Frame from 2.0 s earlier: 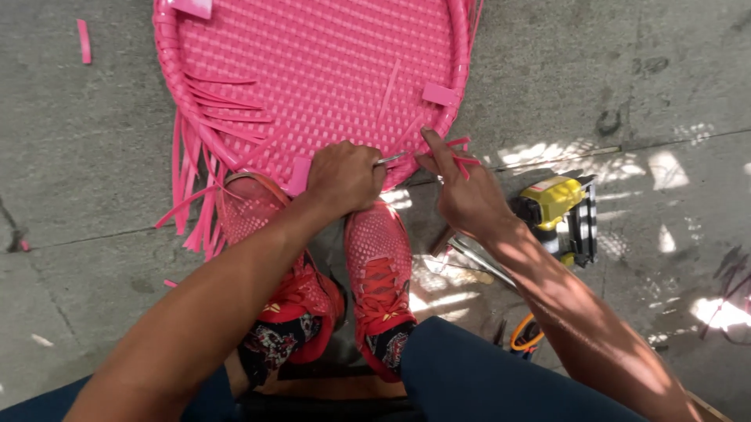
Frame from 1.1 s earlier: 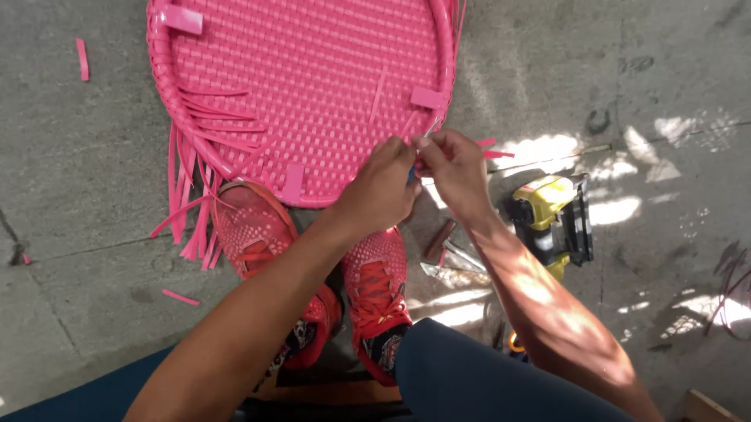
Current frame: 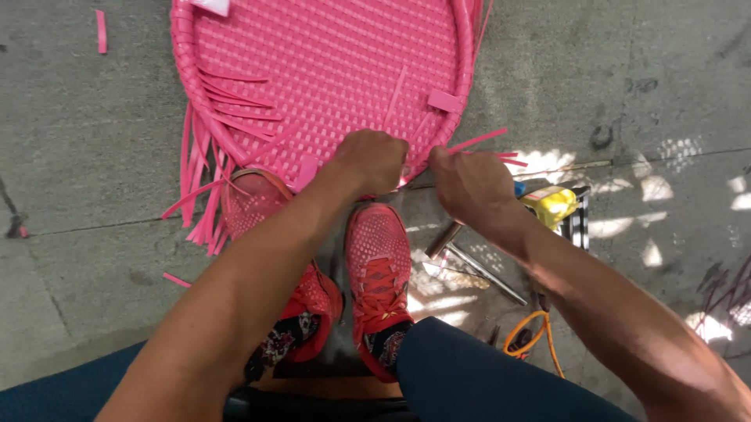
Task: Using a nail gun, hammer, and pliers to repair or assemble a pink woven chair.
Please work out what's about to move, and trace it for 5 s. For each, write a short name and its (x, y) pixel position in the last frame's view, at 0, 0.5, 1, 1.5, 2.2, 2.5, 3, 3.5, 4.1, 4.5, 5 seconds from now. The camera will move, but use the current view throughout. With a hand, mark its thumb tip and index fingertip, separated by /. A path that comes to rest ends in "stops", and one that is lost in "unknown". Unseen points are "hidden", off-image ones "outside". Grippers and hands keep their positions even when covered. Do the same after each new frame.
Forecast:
yellow pneumatic nail gun: (556, 212) (556, 212) (556, 212) (556, 212) (556, 212) (556, 212) (529, 204) (417, 150) (358, 125) (343, 120) (347, 133)
blue-handled weaving awl: (514, 188) (510, 201) (505, 208) hidden hidden hidden (411, 251) stops
left hand: (407, 169)/(395, 160) (393, 170)/(392, 171) (395, 167)/(391, 169) (389, 177)/(389, 176) (375, 186)/(396, 172) (373, 189)/(398, 172) (371, 190)/(395, 174) (377, 184)/(396, 177) stops
right hand: (445, 167)/(448, 166) (440, 178)/(444, 174) (438, 181)/(442, 180) (433, 190)/(434, 188) (424, 199)/(428, 192) (418, 226)/(423, 216) (521, 229)/(567, 184) (424, 134)/(437, 111) (398, 124)/(413, 127) (398, 127)/(411, 126) (399, 135)/(410, 116)

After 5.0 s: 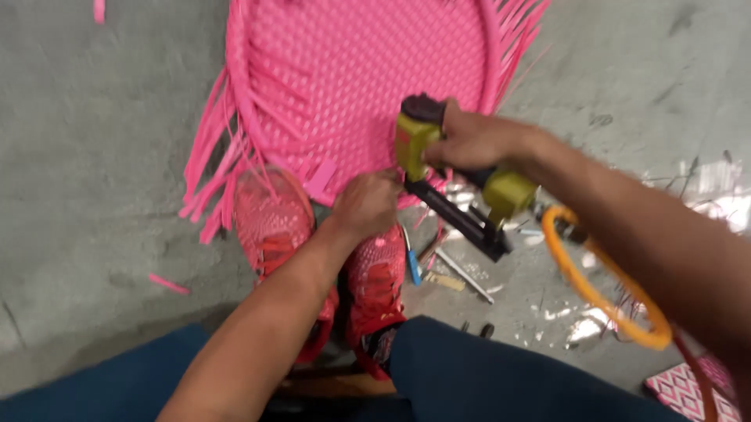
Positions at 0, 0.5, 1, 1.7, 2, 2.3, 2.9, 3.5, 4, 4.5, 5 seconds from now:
yellow pneumatic nail gun: (458, 173) (555, 233) stops
metal-handled hammer: (458, 271) (458, 271) (458, 271) (458, 271) (458, 271) (458, 271) (453, 269) (435, 184) (471, 151) (442, 88) (418, 189)
wooden-handled knife: (444, 280) (444, 280) (439, 292) (414, 193) (412, 194) (410, 192) (443, 303) stops
left hand: (390, 198)/(405, 193) (394, 198)/(404, 192) (394, 193)/(399, 183) (385, 197)/(397, 182) (391, 200)/(396, 193) (388, 203)/(393, 200) (457, 236)/(435, 234) (438, 240)/(429, 229) (438, 237)/(430, 229) stops
right hand: (427, 155)/(433, 136) (514, 242)/(539, 203) (438, 289)/(445, 284) (420, 199)/(413, 193) (417, 195)/(416, 197) (431, 207)/(427, 205) (448, 269)/(458, 255) (451, 179)/(435, 173) (455, 171)/(437, 154) (427, 132)/(420, 114) (425, 155)/(418, 139)

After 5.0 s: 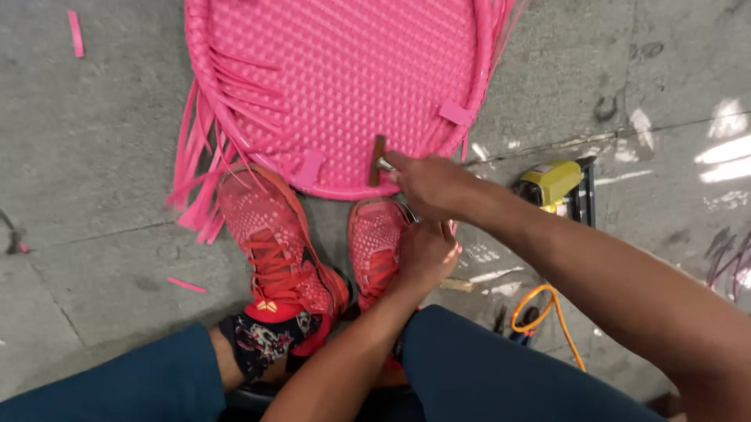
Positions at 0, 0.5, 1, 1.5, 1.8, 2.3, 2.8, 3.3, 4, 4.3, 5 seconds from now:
metal-handled hammer: (392, 166) (454, 116) (453, 109) (468, 231) (477, 248) stops
blue-handled weaving awl: (410, 215) (410, 215) (410, 215) (410, 215) (438, 227) (467, 185) (481, 187) (429, 120) (389, 158) (375, 150) (386, 125)
left hand: (450, 211)/(447, 208) (451, 215)/(446, 213) (444, 210)/(439, 221) (414, 189)/(411, 184) (421, 166)/(417, 170) (453, 191)/(450, 146) (438, 156)/(436, 137) (440, 138)/(428, 133) (424, 148)/(412, 151) (424, 153)/(414, 150) (428, 149)/(420, 146)
right hand: (414, 129)/(408, 113) (415, 118)/(400, 113) (453, 143)/(451, 141) (462, 232)/(478, 233) (427, 232)/(436, 231) (468, 174)/(468, 173) (470, 179)/(483, 151) (457, 169)/(456, 156) (460, 168)/(452, 163) (470, 153)/(464, 148) (472, 140)/(467, 146)

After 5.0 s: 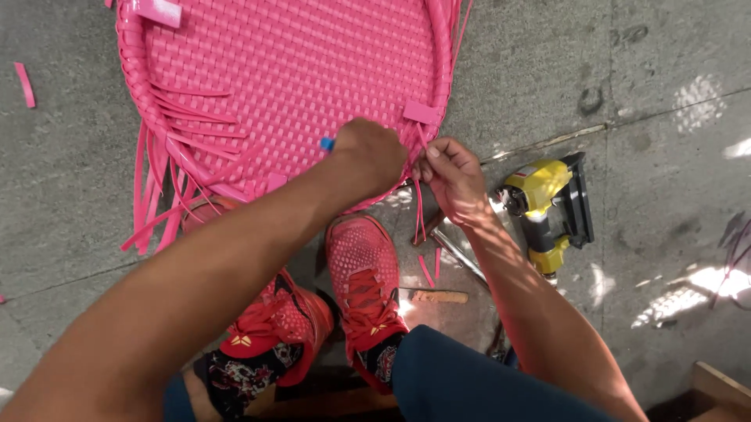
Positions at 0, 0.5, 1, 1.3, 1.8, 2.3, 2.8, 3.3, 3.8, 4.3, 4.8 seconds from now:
blue-handled weaving awl: (336, 147) (323, 132) (367, 174) (370, 177) (367, 178) (369, 182) (319, 182) (381, 155) (393, 157) (386, 160) (384, 173)
left hand: (389, 162)/(384, 160) (371, 176)/(373, 173) (382, 178)/(375, 166) (382, 178)/(375, 166) (380, 178)/(374, 165) (381, 181)/(375, 167) (366, 181)/(371, 171) (383, 174)/(380, 171) (384, 190)/(378, 177) (378, 180)/(375, 175) (388, 184)/(379, 185)
right hand: (433, 149)/(429, 156) (431, 151)/(424, 156) (414, 161)/(413, 166) (411, 172)/(417, 175) (409, 172)/(418, 177) (402, 174)/(413, 181) (402, 173)/(415, 177) (401, 179)/(404, 172) (394, 183)/(395, 173) (401, 191)/(401, 180) (395, 199)/(394, 183)

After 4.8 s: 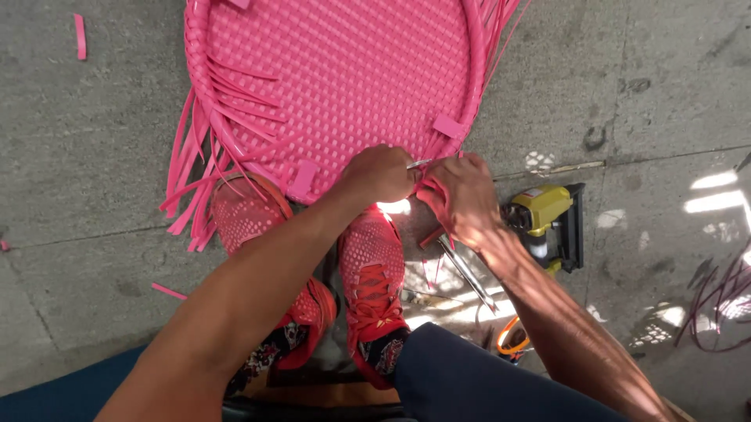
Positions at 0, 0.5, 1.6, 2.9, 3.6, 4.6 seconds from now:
blue-handled weaving awl: (408, 165) (356, 165) (486, 147) (513, 180) (501, 195) (378, 153)
left hand: (413, 177)/(402, 177) (387, 159)/(376, 165) (423, 167)/(427, 154) (414, 182)/(409, 157) (388, 174)/(408, 161) (413, 149)/(406, 146)
right hand: (422, 191)/(423, 175) (438, 187)/(426, 168) (493, 107)/(477, 121) (442, 175)/(449, 170) (439, 183)/(443, 176) (445, 199)/(434, 186)

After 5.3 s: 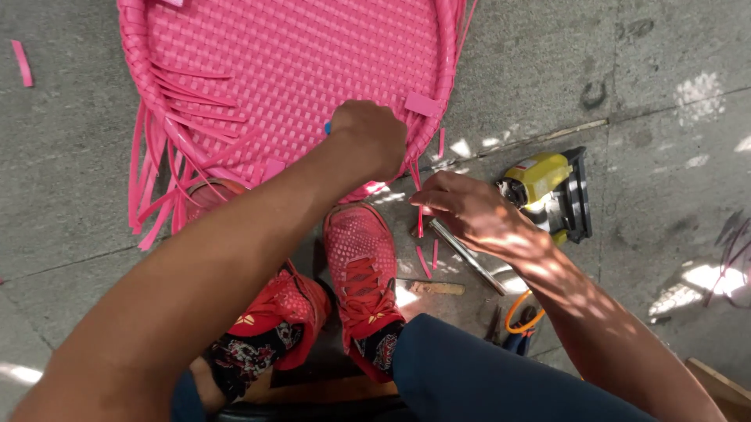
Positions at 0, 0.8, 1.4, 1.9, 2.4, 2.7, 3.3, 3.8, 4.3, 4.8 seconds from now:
blue-handled weaving awl: (336, 130) (367, 169) (370, 170) (367, 165) (366, 156) (366, 150) (365, 139) (398, 153) (392, 157) (357, 192)
left hand: (383, 157)/(381, 145) (379, 170)/(369, 163) (376, 165)/(366, 158) (373, 166)/(366, 158) (378, 183)/(374, 172) (383, 184)/(373, 173) (359, 163)/(356, 149) (389, 162)/(389, 159) (371, 184)/(371, 175) (351, 202)/(342, 199)
right hand: (422, 209)/(413, 202) (415, 173)/(416, 169) (413, 157)/(423, 163) (416, 150)/(427, 152) (413, 153)/(425, 156) (409, 154)/(421, 155) (403, 160)/(418, 164) (409, 163)/(414, 155) (416, 182)/(404, 161) (419, 178)/(398, 165)

